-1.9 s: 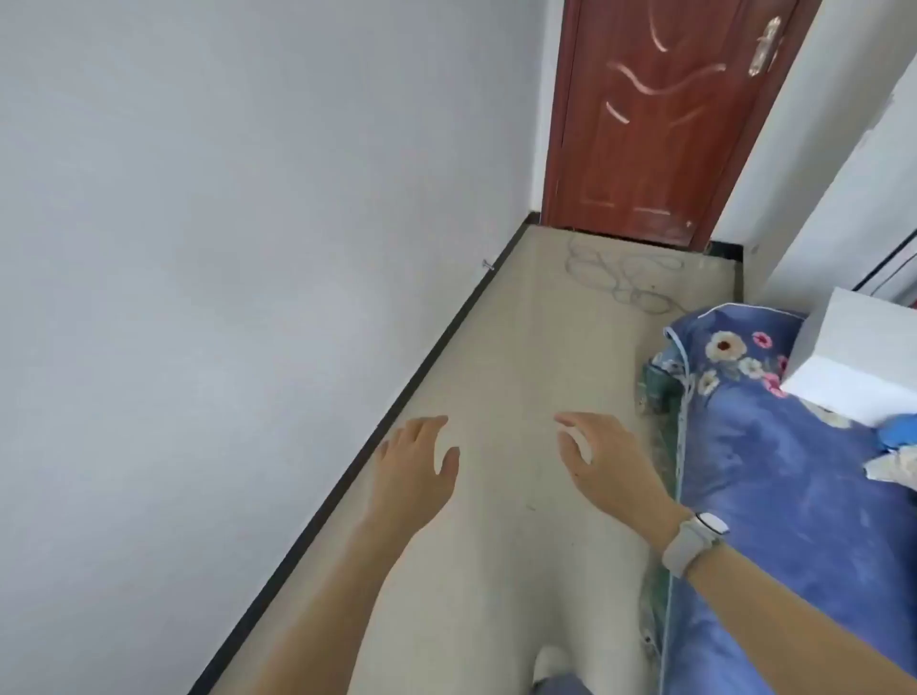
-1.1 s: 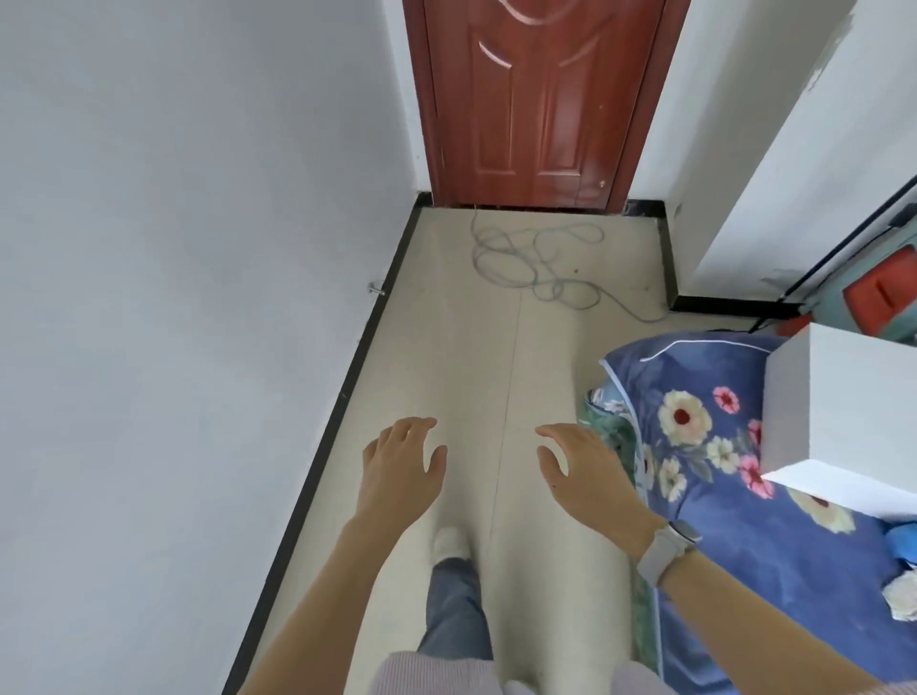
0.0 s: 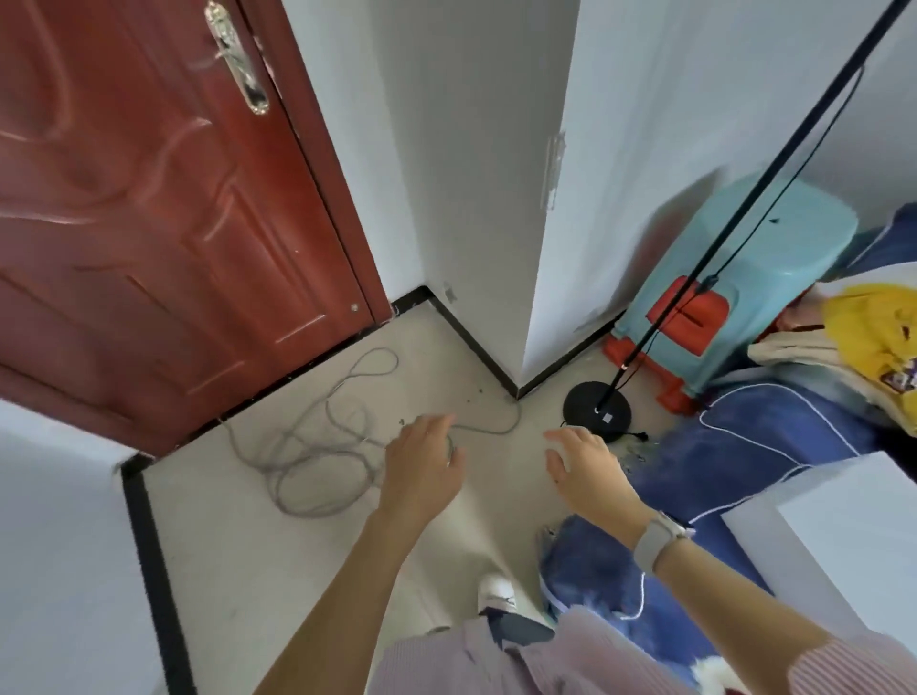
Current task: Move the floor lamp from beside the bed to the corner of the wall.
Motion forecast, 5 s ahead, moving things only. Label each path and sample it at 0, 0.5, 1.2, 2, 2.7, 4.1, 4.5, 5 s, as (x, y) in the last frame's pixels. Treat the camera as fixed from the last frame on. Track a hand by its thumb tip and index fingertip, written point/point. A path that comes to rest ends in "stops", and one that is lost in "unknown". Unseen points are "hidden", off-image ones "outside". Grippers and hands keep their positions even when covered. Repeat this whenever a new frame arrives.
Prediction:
black floor lamp: (702, 267) (702, 267) (702, 267) (671, 300) (666, 311) (878, 653) hidden hidden
black power cord with inline switch: (709, 282) (709, 282) (709, 282) (709, 282) (709, 282) outside hidden hidden
left hand: (456, 448)/(449, 420) (554, 291)/(559, 280) (673, 260)/(682, 253) (683, 304)/(692, 301) (669, 325)/(671, 328) (833, 666)/(822, 680) unknown
right hand: (549, 454)/(544, 435) (624, 335)/(629, 330) (724, 262)/(756, 248) (660, 325)/(667, 316) (636, 344)/(635, 349) (656, 617)/(643, 617) outside unknown

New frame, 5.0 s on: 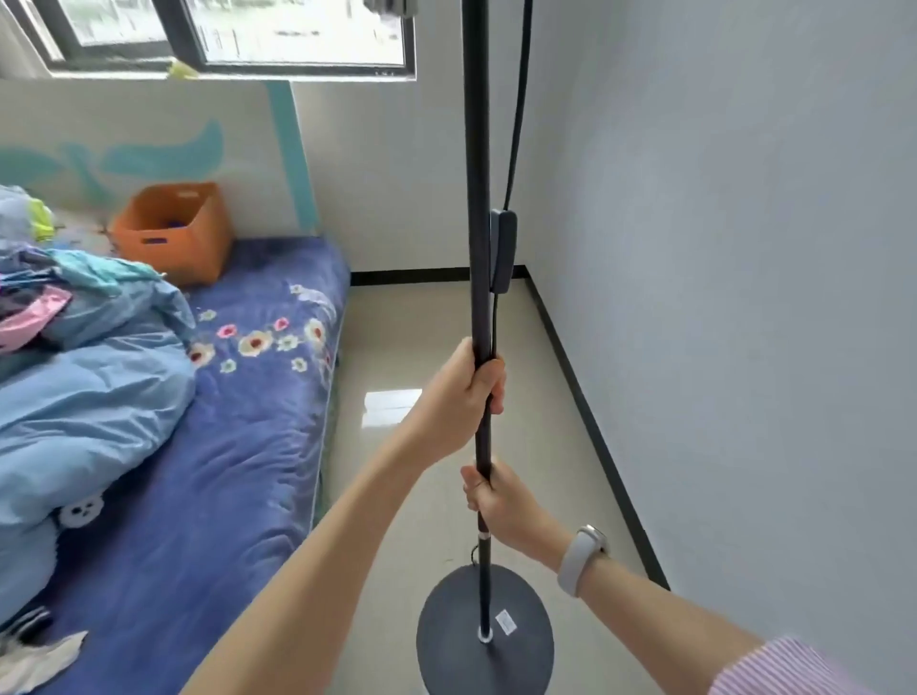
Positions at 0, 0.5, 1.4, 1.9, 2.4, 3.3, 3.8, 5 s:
black floor lamp: (481, 330) (482, 191) (486, 97) (502, 89) (511, 103) (506, 118) (508, 137) (518, 119)
black power cord with inline switch: (503, 252) (495, 116) (487, 53) (506, 62) (514, 71) (496, 96) (493, 110) (500, 104)
left hand: (492, 369)/(499, 378) (485, 190)/(489, 196) (484, 81)/(485, 87) (500, 66)/(505, 76) (510, 96)/(513, 99) (498, 136)/(499, 137) (480, 146)/(481, 148) (518, 86)/(521, 87)
right hand: (462, 471)/(470, 489) (464, 279)/(467, 291) (474, 157)/(475, 164) (489, 152)/(489, 157) (526, 129)/(526, 133) (507, 71)/(505, 79) (506, 113)/(506, 119) (515, 108)/(512, 114)

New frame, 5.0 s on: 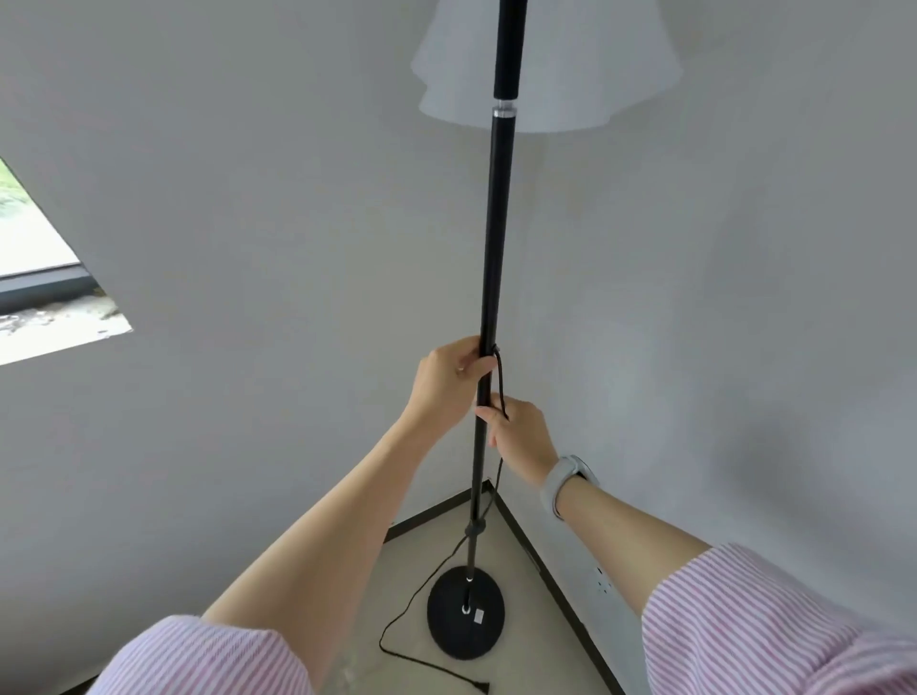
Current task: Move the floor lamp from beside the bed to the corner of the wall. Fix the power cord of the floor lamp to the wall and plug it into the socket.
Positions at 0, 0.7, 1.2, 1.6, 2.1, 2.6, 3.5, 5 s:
black floor lamp: (483, 394) (484, 438) stops
black power cord with inline switch: (476, 527) (548, 652) (604, 640) outside outside outside (667, 600) (601, 511)
left hand: (487, 358)/(498, 359) (522, 525)/(518, 500) (530, 540)/(539, 549) (545, 560)/(554, 548) outside outside (604, 557)/(611, 558) (576, 495)/(576, 488)
right hand: (481, 402)/(473, 409) (552, 568)/(539, 585) (636, 691)/outside outside outside outside outside (619, 533)/(607, 541)

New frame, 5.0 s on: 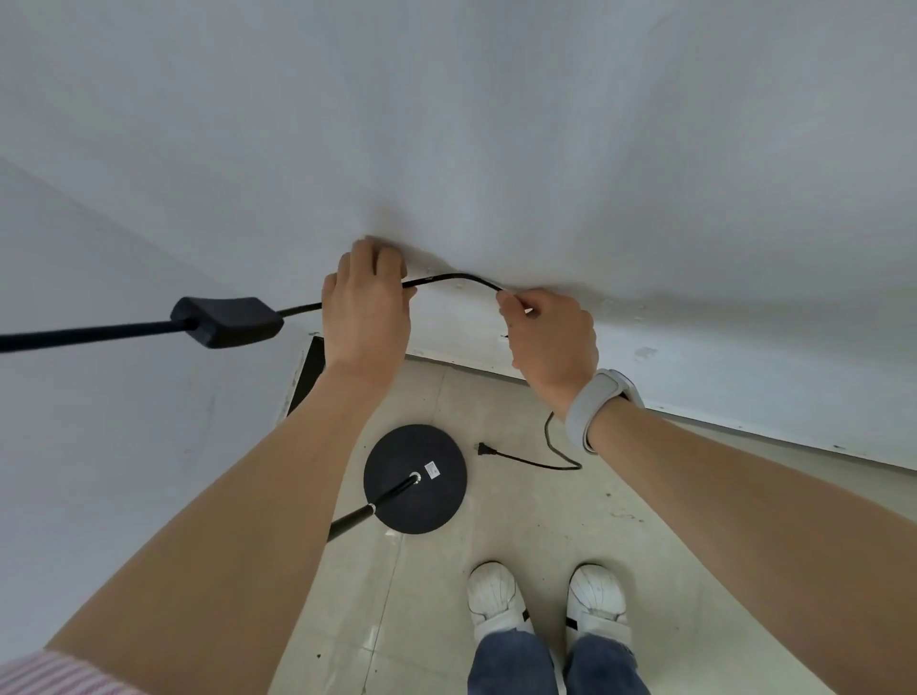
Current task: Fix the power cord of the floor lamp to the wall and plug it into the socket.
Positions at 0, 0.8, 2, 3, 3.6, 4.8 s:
black power cord with inline switch: (451, 275) (477, 284) (489, 300) (485, 287) (527, 301) (545, 320)
left hand: (395, 285)/(386, 275) (410, 305)/(416, 282) (428, 282)/(447, 294) (417, 264)/(429, 278) (415, 265)/(427, 282) (423, 286)/(429, 274)
right hand: (504, 284)/(497, 313) (561, 355)/(552, 375) (569, 357)/(563, 363) (593, 338)/(595, 349) (659, 328)/(658, 331) (693, 327)/(690, 339)

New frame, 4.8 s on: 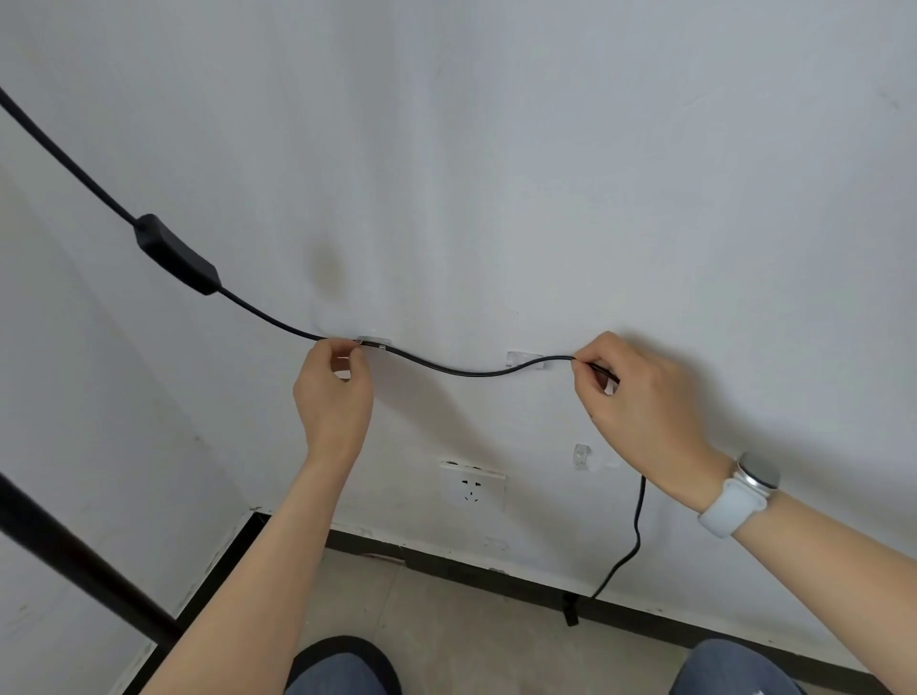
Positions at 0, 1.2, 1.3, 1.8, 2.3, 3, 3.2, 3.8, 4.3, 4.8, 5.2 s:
black power cord with inline switch: (458, 373) (543, 362) (542, 361) (546, 356) (558, 347) (585, 337) (590, 343) (594, 433) (599, 457) (601, 479) (603, 495)
left hand: (354, 350)/(361, 342) (510, 408)/(523, 358) (505, 418)/(522, 367) (535, 461)/(563, 420) (530, 458)/(571, 418) (517, 504)/(528, 477) (521, 546)/(533, 534) (493, 569)/(505, 580) (463, 572)/(470, 574) (451, 577)/(458, 566) (426, 555)/(424, 557)
right hand: (588, 364)/(585, 371) (606, 452)/(585, 451) (601, 465)/(586, 473) (577, 457)/(576, 482) (602, 495)/(593, 505) (563, 511)/(564, 491) (556, 507)/(553, 496) (570, 500)/(563, 499) (549, 545)/(565, 563) (531, 569)/(520, 574) (529, 566)/(508, 552)

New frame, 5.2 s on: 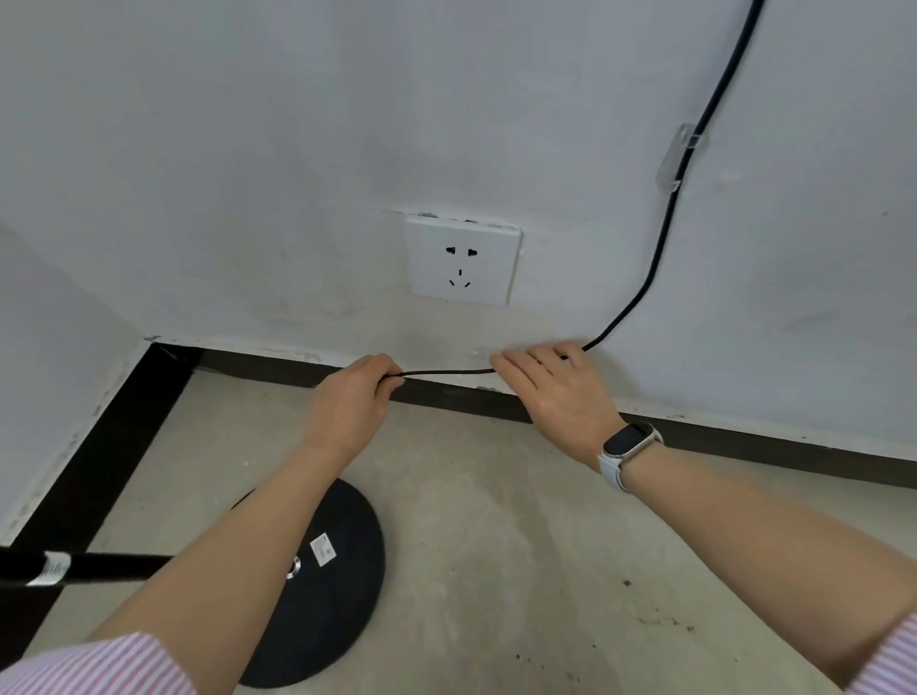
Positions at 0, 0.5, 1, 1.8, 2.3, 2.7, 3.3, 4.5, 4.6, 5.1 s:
black power cord with inline switch: (652, 272) (651, 281) (651, 288) (646, 288) (646, 281) (634, 287) (630, 287) (654, 291) stops
left hand: (396, 372)/(393, 375) (409, 362)/(407, 363) (413, 359)/(411, 363) (426, 374)/(421, 378) (422, 360)/(414, 370) (460, 367)/(458, 373) (457, 347)/(447, 347) (427, 350)/(429, 351) (433, 351)/(437, 353) (419, 365)/(419, 354)
right hand: (541, 373)/(507, 362) (539, 396)/(519, 365) (549, 400)/(524, 361) (544, 396)/(526, 359) (537, 397)/(515, 342) (548, 398)/(517, 340) (548, 398)/(520, 341) (561, 365)/(553, 386) (529, 379)/(525, 384) (549, 414)/(526, 368)

